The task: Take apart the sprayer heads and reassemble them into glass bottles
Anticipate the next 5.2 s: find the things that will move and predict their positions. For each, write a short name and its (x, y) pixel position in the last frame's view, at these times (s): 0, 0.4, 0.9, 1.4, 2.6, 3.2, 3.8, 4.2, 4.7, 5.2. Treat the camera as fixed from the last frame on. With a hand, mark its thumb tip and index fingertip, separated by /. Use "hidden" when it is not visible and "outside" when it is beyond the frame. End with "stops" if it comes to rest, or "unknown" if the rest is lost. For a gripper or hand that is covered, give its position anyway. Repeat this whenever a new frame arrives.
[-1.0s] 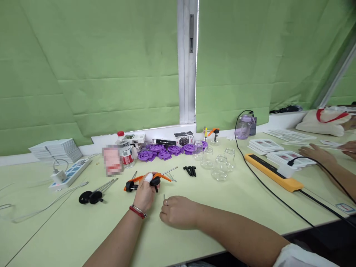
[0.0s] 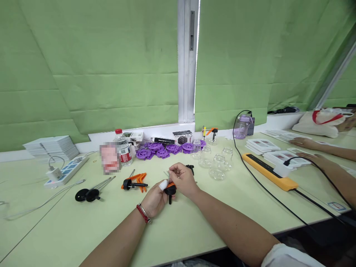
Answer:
black sprayer head with orange trigger: (171, 189) (170, 190) (166, 189) (166, 195) (152, 177) stops
black plastic nozzle tube: hidden hidden hidden hidden (178, 169) (169, 181) (168, 183) stops
left hand: (169, 180)/(174, 183) (169, 180)/(172, 183) (164, 178)/(170, 180) (173, 194)/(174, 185) (158, 174)/(156, 175) (159, 176)/(157, 174) (162, 182)/(157, 176) stops
right hand: (170, 172)/(170, 171) (169, 179)/(167, 179) (168, 193)/(163, 188) (167, 194)/(160, 193) (181, 171)/(181, 172) (172, 183)/(171, 183) (171, 185)/(172, 185) stops

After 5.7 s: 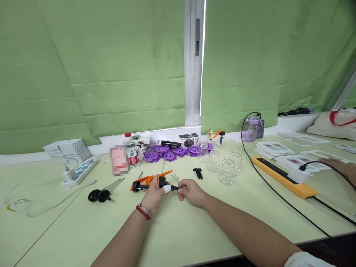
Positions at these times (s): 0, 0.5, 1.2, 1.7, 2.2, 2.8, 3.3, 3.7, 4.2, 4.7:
black sprayer head with orange trigger: (162, 181) (161, 177) (171, 174) (171, 174) (170, 176) (173, 177) (174, 178) (173, 177) (172, 177) (170, 177)
black plastic nozzle tube: (175, 188) (174, 189) (176, 196) (177, 197) (177, 197) (180, 201) (181, 203) (180, 203) (180, 201) (177, 197)
left hand: (171, 186)/(166, 180) (168, 182)/(161, 170) (178, 203)/(170, 168) (179, 204)/(169, 167) (178, 201)/(172, 168) (181, 206)/(181, 174) (181, 207)/(182, 174) (181, 207)/(181, 174) (182, 207)/(179, 173) (179, 202)/(172, 168)
right hand: (177, 191)/(178, 190) (173, 195)/(168, 187) (174, 195)/(171, 193) (173, 192)/(173, 196) (175, 192)/(171, 188) (177, 185)/(175, 186) (176, 182)/(174, 186) (177, 183)/(173, 185) (177, 182)/(176, 185) (189, 175)/(187, 175)

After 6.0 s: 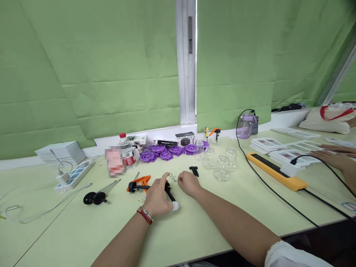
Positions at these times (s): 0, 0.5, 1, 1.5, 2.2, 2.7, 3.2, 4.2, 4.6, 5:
black sprayer head with orange trigger: (166, 186) (165, 189) (164, 193) stops
small metal pin: (177, 180) (177, 181) (170, 193) (169, 195) hidden hidden hidden hidden hidden hidden
left hand: (176, 205)/(169, 174) (173, 203)/(169, 176) (172, 208)/(171, 180) (172, 209)/(171, 181) (173, 211)/(173, 182) (172, 211)/(173, 182) (172, 211)/(173, 182) stops
right hand: (180, 181)/(179, 183) (179, 184)/(178, 184) (173, 194)/(169, 194) (172, 197)/(167, 200) (171, 198)/(169, 200) stops

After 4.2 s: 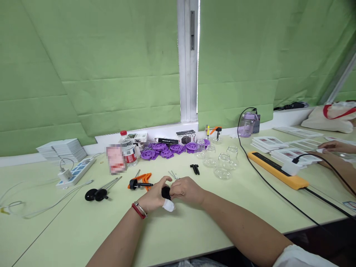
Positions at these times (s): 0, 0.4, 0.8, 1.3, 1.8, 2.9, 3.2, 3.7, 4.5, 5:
black sprayer head with orange trigger: (166, 192) (166, 192) (166, 192) (166, 193) (166, 192) (165, 192) (166, 192) (165, 192) (165, 176) (163, 169)
black plastic nozzle tube: hidden hidden hidden hidden hidden hidden hidden hidden (172, 193) (176, 180)
left hand: (172, 209)/(174, 181) (172, 209)/(174, 182) (172, 209)/(174, 183) (172, 209)/(174, 183) (173, 209)/(174, 183) (172, 209)/(174, 185) (173, 209)/(174, 185) (173, 208)/(174, 184) (176, 199)/(168, 170) (166, 181)/(157, 165)
right hand: (170, 196)/(172, 199) (171, 196)/(171, 199) (171, 196)/(171, 199) (173, 196)/(173, 198) (176, 197)/(174, 197) (176, 196)/(173, 198) (175, 196)/(171, 198) (175, 196)/(172, 198) (171, 184)/(172, 192) (174, 183)/(177, 187)

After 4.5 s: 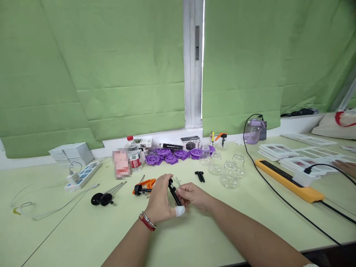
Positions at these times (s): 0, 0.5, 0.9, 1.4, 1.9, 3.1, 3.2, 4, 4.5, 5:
black sprayer head with orange trigger: (170, 182) (168, 176) (163, 185) (125, 185) (132, 192) (128, 190) stops
black plastic nozzle tube: (177, 200) (182, 187) (179, 192) (138, 193) (139, 202) stops
black sprayer cap with metal rod: (106, 199) (106, 199) (106, 199) (106, 199) (106, 199) hidden hidden (101, 196) (114, 184) (142, 180)
orange trigger lever: hidden hidden hidden hidden hidden hidden hidden (153, 190) (153, 190) (175, 179)
left hand: (182, 207)/(174, 177) (172, 187)/(163, 170) (171, 188)/(167, 178) (125, 182)/(126, 179) (131, 189)/(131, 186) (111, 195)/(109, 193) (110, 196)/(107, 193) (112, 199)/(109, 196) (121, 182)/(116, 180) (148, 180)/(144, 176)
right hand: (176, 191)/(177, 200) (180, 190)/(182, 194) (179, 193)/(180, 195) (180, 190)/(178, 187) (182, 190)/(180, 189) (185, 189)/(183, 188) (185, 189)/(183, 189) (153, 192)/(151, 192) (152, 193)/(154, 198) (173, 184)/(176, 179)

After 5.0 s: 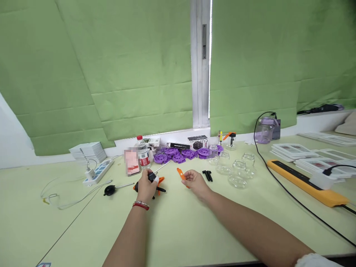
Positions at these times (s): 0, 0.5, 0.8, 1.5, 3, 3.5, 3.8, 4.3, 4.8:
black sprayer cap with metal rod: (152, 177) (171, 182) (172, 183) (176, 184) (178, 188) (167, 181) (167, 181) (167, 181) (171, 182)
orange trigger lever: (182, 177) (196, 172) (193, 175) (192, 178) (187, 186) (175, 176) (175, 176) (175, 177) (179, 179)
small metal pin: hidden hidden hidden hidden (184, 178) (184, 178) (185, 178) (186, 179) (183, 189)
left hand: (157, 177)/(153, 173) (178, 186)/(175, 179) (179, 187)/(176, 179) (184, 191)/(180, 181) (176, 179)/(182, 181) (165, 173)/(170, 173) (165, 173)/(170, 174) (166, 174)/(171, 175) (170, 175)/(175, 177)
right hand: (181, 181)/(184, 177) (198, 177)/(196, 172) (196, 179)/(193, 175) (195, 182)/(193, 180) (189, 192)/(184, 185) (191, 187)/(186, 181) (191, 188)/(185, 186) (190, 188)/(185, 189) (188, 199)/(187, 202)

